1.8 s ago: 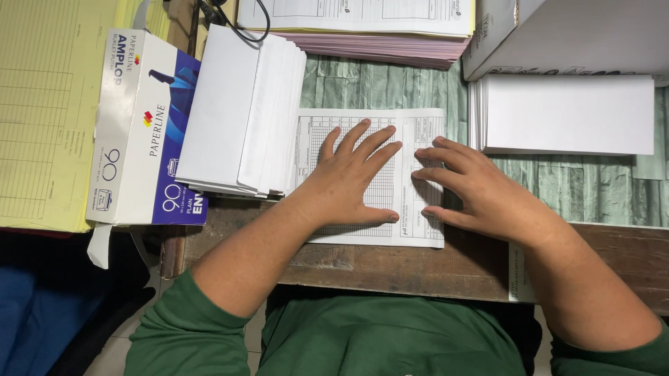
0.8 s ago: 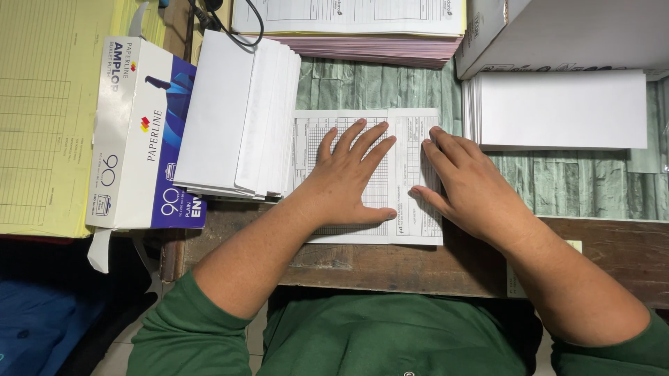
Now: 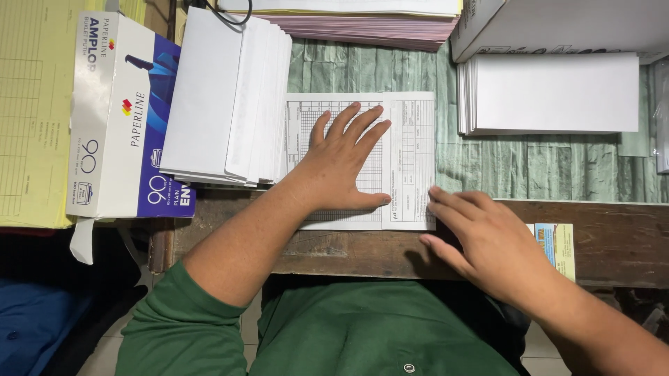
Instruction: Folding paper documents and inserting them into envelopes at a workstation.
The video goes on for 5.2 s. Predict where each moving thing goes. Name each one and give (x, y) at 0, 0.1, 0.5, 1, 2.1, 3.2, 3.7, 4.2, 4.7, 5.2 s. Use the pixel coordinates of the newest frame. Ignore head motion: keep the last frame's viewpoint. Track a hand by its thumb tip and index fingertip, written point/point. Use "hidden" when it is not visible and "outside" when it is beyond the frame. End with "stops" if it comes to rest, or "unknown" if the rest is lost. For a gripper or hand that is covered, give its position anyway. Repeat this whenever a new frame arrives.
white printed grid form: (366, 162) (366, 162) (366, 163) (362, 163) (385, 108) (395, 131) (378, 141) (374, 145) stops
left hand: (391, 202)/(387, 126) (391, 203)/(387, 127) (386, 203)/(387, 122) (391, 203)/(384, 124) (385, 139)/(317, 47) (381, 181)/(385, 128) (363, 153)/(379, 106) (383, 197)/(380, 130) (379, 217)/(384, 123) (379, 217)/(383, 132)
right hand: (426, 238)/(427, 206) (432, 265)/(433, 241) (429, 182)/(427, 149) (420, 154)/(424, 130) (452, 118)/(470, 93) (444, 137)/(445, 137) (407, 161)/(404, 141) (404, 158)/(402, 126) (385, 134)/(389, 97) (382, 114)/(377, 79)

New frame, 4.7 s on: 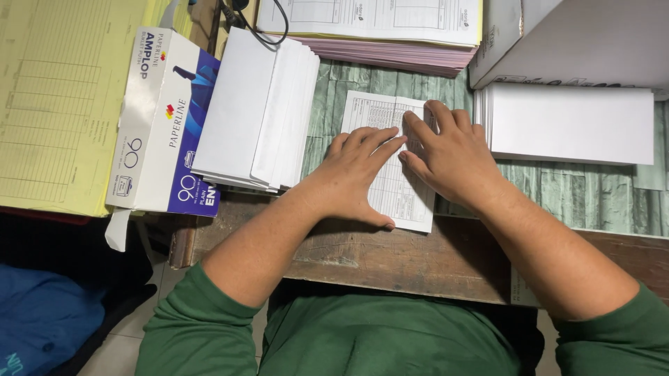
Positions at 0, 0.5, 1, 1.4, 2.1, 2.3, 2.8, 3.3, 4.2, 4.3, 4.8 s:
white printed grid form: (387, 162) (388, 159) (385, 158) (390, 160) (395, 165) (396, 168) (405, 103) (388, 139) (398, 148) (401, 144) (404, 152)
left hand: (392, 230)/(403, 141) (393, 230)/(402, 149) (379, 215)/(374, 204) (378, 209)/(373, 192) (380, 212)/(373, 191) (377, 213)/(371, 190) (385, 185)/(373, 175) (319, 96)/(336, 97) (375, 133)/(383, 131) (381, 151)/(391, 138) (386, 178)/(386, 153)
right hand: (403, 151)/(409, 117) (401, 132)/(398, 100) (403, 132)/(407, 96) (405, 145)/(418, 99) (411, 154)/(429, 94) (418, 156)/(431, 92) (464, 82)/(469, 74) (415, 199)/(410, 192) (407, 181)/(401, 157) (413, 185)/(413, 166) (442, 146)/(435, 128)

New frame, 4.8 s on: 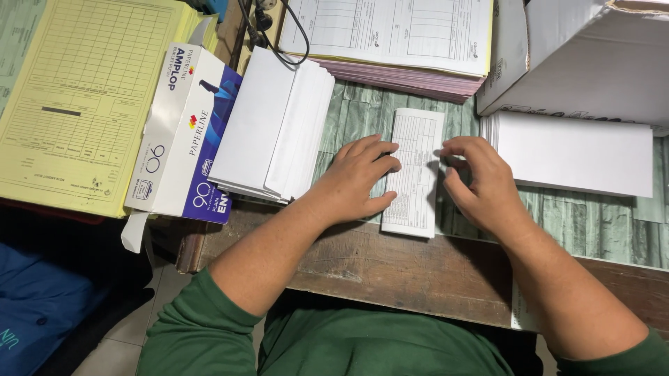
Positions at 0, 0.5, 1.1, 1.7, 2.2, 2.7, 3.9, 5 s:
white printed grid form: (413, 172) (417, 172) (428, 177) (453, 174) (436, 223) stops
white envelope: (573, 154) (573, 154) (580, 155) (620, 107) (466, 170) (447, 165) (426, 204) (465, 167)
left hand: (394, 197)/(395, 172) (397, 240)/(407, 158) (417, 196)/(421, 154) (436, 213)/(447, 151) (431, 211)/(426, 141) (402, 160)/(410, 155) (369, 150)/(432, 159) (419, 195)/(413, 132)
right hand: (449, 169)/(443, 152) (445, 198)/(433, 172) (569, 192)/(563, 161) (638, 142)/outside (436, 197)/(445, 176) (470, 168)/(478, 144) (436, 196)/(444, 194) (447, 218)/(438, 180)

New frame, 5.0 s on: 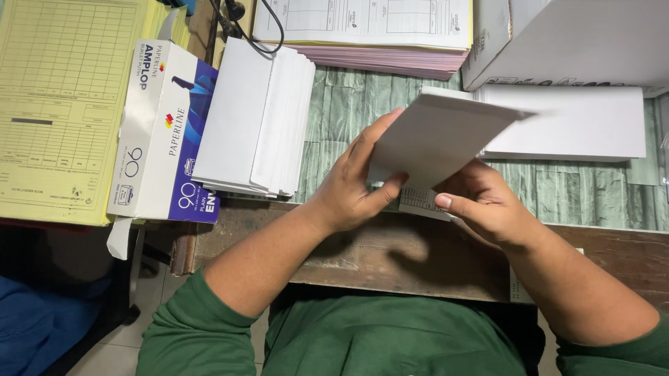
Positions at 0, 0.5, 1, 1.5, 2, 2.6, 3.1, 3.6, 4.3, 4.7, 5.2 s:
white printed grid form: (423, 201) (423, 201) (436, 149) (452, 150) (532, 133) (537, 176) (484, 180) (475, 145) (475, 139) (479, 140) (451, 143)
white envelope: (444, 141) (436, 129) (359, 100) (354, 97) (363, 103) (379, 114) (382, 114) (394, 112) (403, 108) (423, 112) (413, 124)
left hand: (407, 177)/(396, 112) (409, 199)/(368, 97) (380, 147)/(309, 80) (374, 138)/(304, 78) (379, 146)/(312, 83) (390, 155)/(327, 85) (391, 157)/(328, 86) (397, 165)/(339, 87) (407, 175)/(349, 89) (416, 188)/(364, 95) (373, 134)/(369, 98)
right hand: (438, 198)/(427, 160) (436, 230)/(420, 155) (451, 185)/(421, 155) (451, 189)/(431, 178) (542, 131)/(557, 127) (594, 109)/(508, 98) (518, 133)/(467, 103) (492, 130)/(500, 107) (457, 150)/(502, 104) (453, 154)/(497, 101) (457, 154)/(452, 136)

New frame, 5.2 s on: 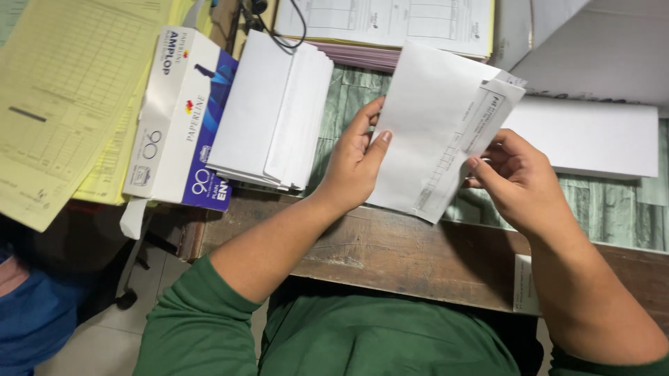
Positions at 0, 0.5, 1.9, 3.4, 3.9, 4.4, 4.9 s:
white printed grid form: (465, 148) (449, 199) hidden hidden hidden hidden hidden
white envelope: (429, 127) (443, 135) (438, 136) (272, 134) (260, 111) stops
white form with printed tables: (384, 21) (384, 21) (384, 21) (384, 21) (384, 21) (384, 21) (389, 1)
left hand: (389, 135)/(387, 98) (396, 136)/(407, 114) (405, 150)/(409, 117) (421, 220)/(400, 228) (416, 219)/(392, 228) (404, 211)/(427, 219) (406, 211)/(429, 218)
right hand: (471, 160)/(466, 142) (473, 150)/(481, 128) (452, 161)/(453, 136) (288, 133)/(297, 137) (294, 126)/(279, 112) (437, 62)/(424, 9) (464, 72)/(443, 57)

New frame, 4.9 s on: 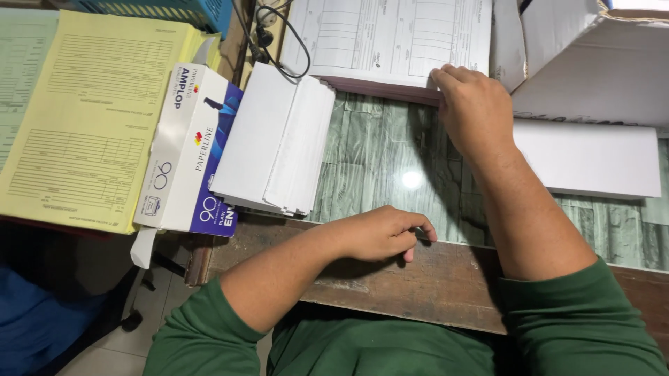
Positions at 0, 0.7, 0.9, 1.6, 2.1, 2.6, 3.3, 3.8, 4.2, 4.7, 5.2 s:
white form with printed tables: (387, 38) (388, 30) (396, 51) (442, 214) (417, 193) (420, 200) (397, 194) stops
left hand: (410, 238)/(433, 244) (417, 249)/(433, 246) (425, 258)/(415, 248) (481, 281)/(476, 288) (425, 235)/(429, 183) (408, 239)/(417, 181) (413, 232)/(415, 178) (418, 240)/(418, 181) (415, 241)/(420, 178) (416, 246)/(421, 178) (418, 247)/(419, 182)
right hand: (462, 99)/(441, 86) (457, 68)/(442, 66) (439, 112)/(433, 113) (546, 150)/(607, 106) (512, 183)/(548, 128) (519, 180)/(544, 151) (432, 216)/(431, 193) (432, 218)/(431, 193) (453, 225)/(452, 194) (450, 211)/(455, 185) (455, 216)/(460, 189)

